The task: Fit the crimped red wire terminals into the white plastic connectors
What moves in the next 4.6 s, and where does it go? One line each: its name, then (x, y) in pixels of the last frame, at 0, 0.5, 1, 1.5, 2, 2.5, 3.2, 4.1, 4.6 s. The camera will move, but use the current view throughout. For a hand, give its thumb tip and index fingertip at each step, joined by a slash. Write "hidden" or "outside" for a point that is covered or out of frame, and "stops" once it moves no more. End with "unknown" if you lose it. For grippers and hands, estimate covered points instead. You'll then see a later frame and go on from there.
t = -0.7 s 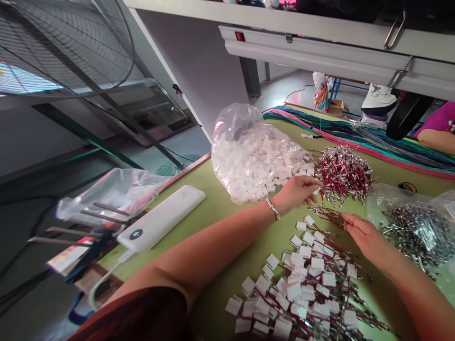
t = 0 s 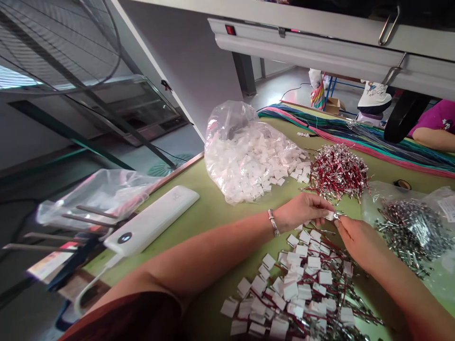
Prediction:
white plastic connector: (330, 216) (329, 225) (325, 221) (324, 224) (324, 227) hidden hidden hidden hidden
red wire with crimped terminals: (341, 218) (337, 228) (335, 222) (337, 225) (334, 229) hidden hidden hidden hidden
left hand: (330, 213)/(335, 213) (333, 222)/(333, 224) (329, 218)/(328, 219) (329, 220)/(327, 219) (329, 227)/(329, 228) (308, 207)/(305, 212) (300, 181)/(302, 183) (323, 199)/(327, 196) (325, 208)/(332, 200)
right hand: (338, 222)/(341, 235) (335, 229)/(340, 243) (335, 224)/(339, 236) (335, 225)/(340, 238) (331, 230)/(338, 245) (327, 217)/(327, 217) (334, 213)/(336, 218) (340, 217)/(338, 222) (341, 215)/(339, 220)

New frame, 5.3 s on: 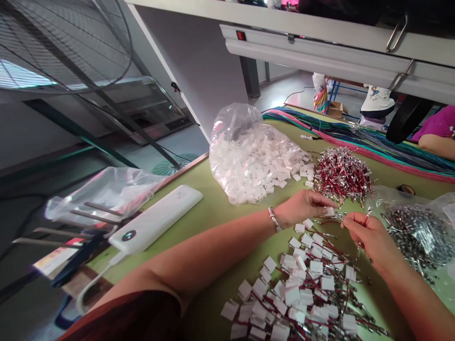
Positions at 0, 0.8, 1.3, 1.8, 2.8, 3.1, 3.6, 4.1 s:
white plastic connector: hidden hidden hidden (314, 184) (332, 225) (330, 218) (332, 218) (331, 228)
red wire with crimped terminals: hidden hidden hidden (343, 217) (341, 227) (340, 226) (342, 223) (338, 229)
left hand: (332, 213)/(338, 209) (336, 219)/(335, 217) (318, 187)/(319, 191) (315, 185)/(322, 182) (335, 220)/(338, 223) (333, 214)/(335, 217) (333, 217)/(336, 219) (335, 228)/(336, 229)
right hand: (343, 218)/(342, 229) (335, 219)/(341, 236) (344, 225)/(340, 222) (345, 216)/(341, 225) (337, 228)/(349, 247) (337, 229)/(343, 246) (337, 226)/(342, 237) (335, 229)/(344, 243)

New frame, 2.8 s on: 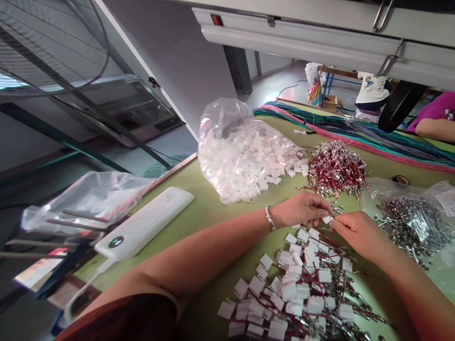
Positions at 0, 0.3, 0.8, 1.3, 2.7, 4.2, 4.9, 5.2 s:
left hand: (331, 215)/(333, 217) (328, 208)/(330, 212) (328, 211)/(332, 213) (330, 222)/(332, 223) (326, 199)/(325, 197) (279, 183)/(281, 184) (292, 180)/(302, 179) (312, 194)/(317, 189)
right hand: (332, 222)/(344, 240) (333, 223)/(339, 239) (333, 220)/(338, 231) (331, 223)/(340, 236) (339, 211)/(334, 213) (329, 213)/(325, 216) (335, 207)/(334, 211) (339, 212)/(336, 216)

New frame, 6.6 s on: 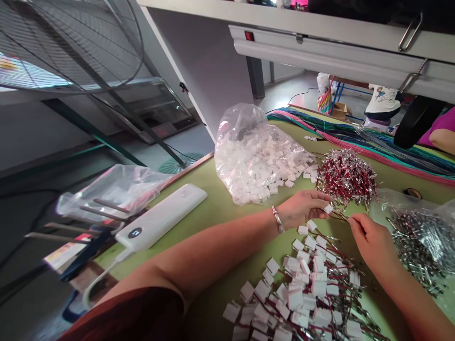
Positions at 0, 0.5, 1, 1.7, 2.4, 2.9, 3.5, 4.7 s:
white plastic connector: (328, 208) (330, 207) (333, 217) (335, 220) hidden hidden hidden hidden
white plastic connector: hidden hidden hidden hidden (301, 192) (314, 190) (326, 206) (331, 219)
red wire with crimped terminals: (346, 219) (346, 220) (345, 223) (345, 228) hidden hidden hidden hidden
red wire with crimped terminals: hidden hidden hidden hidden hidden (350, 220) (339, 219) (338, 223)
left hand: (328, 205)/(332, 202) (333, 204)/(333, 202) (335, 218)/(338, 217) (327, 210)/(330, 203) (296, 194)/(301, 193) (314, 193)/(319, 193) (328, 206)/(330, 204) (334, 220)/(335, 219)
right hand: (350, 220)/(348, 225) (347, 223)/(344, 236) (342, 227)/(344, 244) (340, 230)/(346, 246) (339, 219)/(338, 225) (348, 212)/(343, 214) (338, 223)/(336, 229) (338, 226)/(337, 235)

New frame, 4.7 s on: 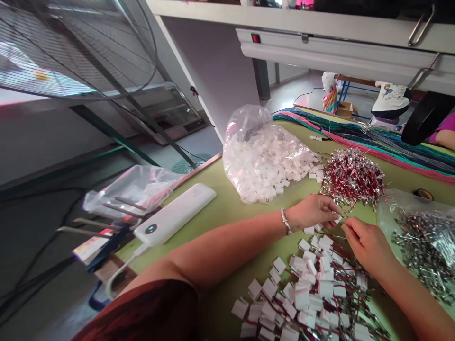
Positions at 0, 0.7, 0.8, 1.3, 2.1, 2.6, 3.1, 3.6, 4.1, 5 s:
white plastic connector: hidden hidden hidden (321, 186) (337, 217) (339, 220) hidden hidden hidden hidden
left hand: (340, 220)/(341, 219) (297, 179)/(300, 178) (298, 179)/(301, 177) (325, 191)/(326, 188) (343, 221)/(342, 216) (344, 227)/(345, 223) (298, 177)/(294, 178) (295, 179)/(296, 177) (330, 209)/(338, 200) (328, 193)/(327, 194)
right hand: (344, 226)/(344, 236) (356, 219)/(359, 223) (353, 224)/(359, 229) (356, 220)/(358, 231) (353, 223)/(353, 231) (349, 226)/(349, 237) (353, 226)/(348, 235) (355, 226)/(355, 230) (348, 216)/(349, 219) (347, 219)/(349, 221)

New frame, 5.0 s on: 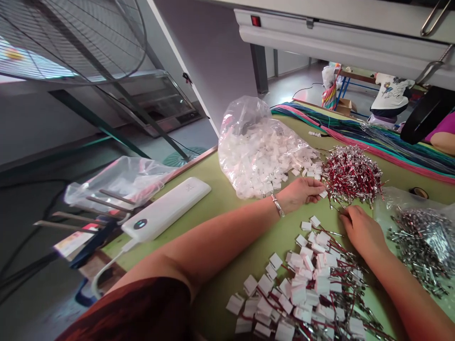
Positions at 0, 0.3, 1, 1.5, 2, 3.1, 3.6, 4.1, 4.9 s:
clear plastic bag of white connectors: (259, 149) (259, 149) (259, 149) (259, 149) (259, 149) (259, 149) (268, 153) (272, 135) (267, 138)
white plastic connector: (323, 194) (328, 199) (332, 208) (334, 209) (335, 207) (338, 217) (327, 227) stops
red wire with crimped terminals: (340, 213) (346, 212) (344, 215) (343, 218) (346, 218) (348, 225) (335, 236) (335, 237) hidden
left hand: (326, 190)/(326, 191) (329, 199)/(332, 196) (337, 205)/(332, 207) (338, 208)/(337, 207) (339, 211)/(338, 206) (297, 135)/(294, 128) (252, 87)/(249, 85) (249, 43)/(253, 43) (278, 104)/(283, 103)
right hand: (344, 216)/(346, 218) (345, 215)/(346, 220) (346, 217)/(345, 222) (341, 220)/(342, 232) (344, 216)/(347, 229) (340, 224)/(339, 231) (333, 227)/(336, 237) (334, 226)/(336, 236) (311, 194)/(310, 190)

